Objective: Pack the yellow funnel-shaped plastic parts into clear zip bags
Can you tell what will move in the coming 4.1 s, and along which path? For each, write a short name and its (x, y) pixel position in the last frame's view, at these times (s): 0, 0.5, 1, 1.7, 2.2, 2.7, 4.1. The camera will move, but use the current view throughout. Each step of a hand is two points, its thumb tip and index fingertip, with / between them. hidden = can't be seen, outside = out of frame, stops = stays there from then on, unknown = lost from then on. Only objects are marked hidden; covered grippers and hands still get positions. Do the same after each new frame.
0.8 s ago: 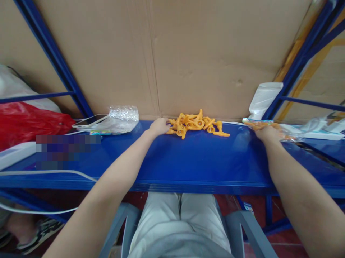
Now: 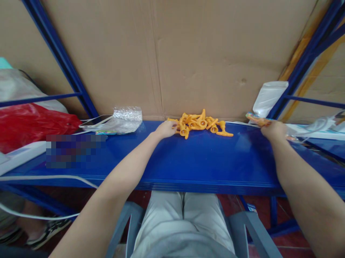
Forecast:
clear zip bag filled with yellow plastic parts: (264, 124) (255, 120) (238, 117) (201, 122) (197, 129) stops
left hand: (175, 127)/(178, 128) (176, 128)/(179, 128) (176, 128)/(179, 128) (185, 114)/(189, 114) (191, 137)/(191, 123) stops
right hand: (262, 126)/(267, 125) (264, 116)/(265, 112) (255, 108)/(253, 106) (219, 116)/(217, 117) (206, 134)/(202, 132) (207, 136)/(204, 125) (213, 136)/(217, 135)

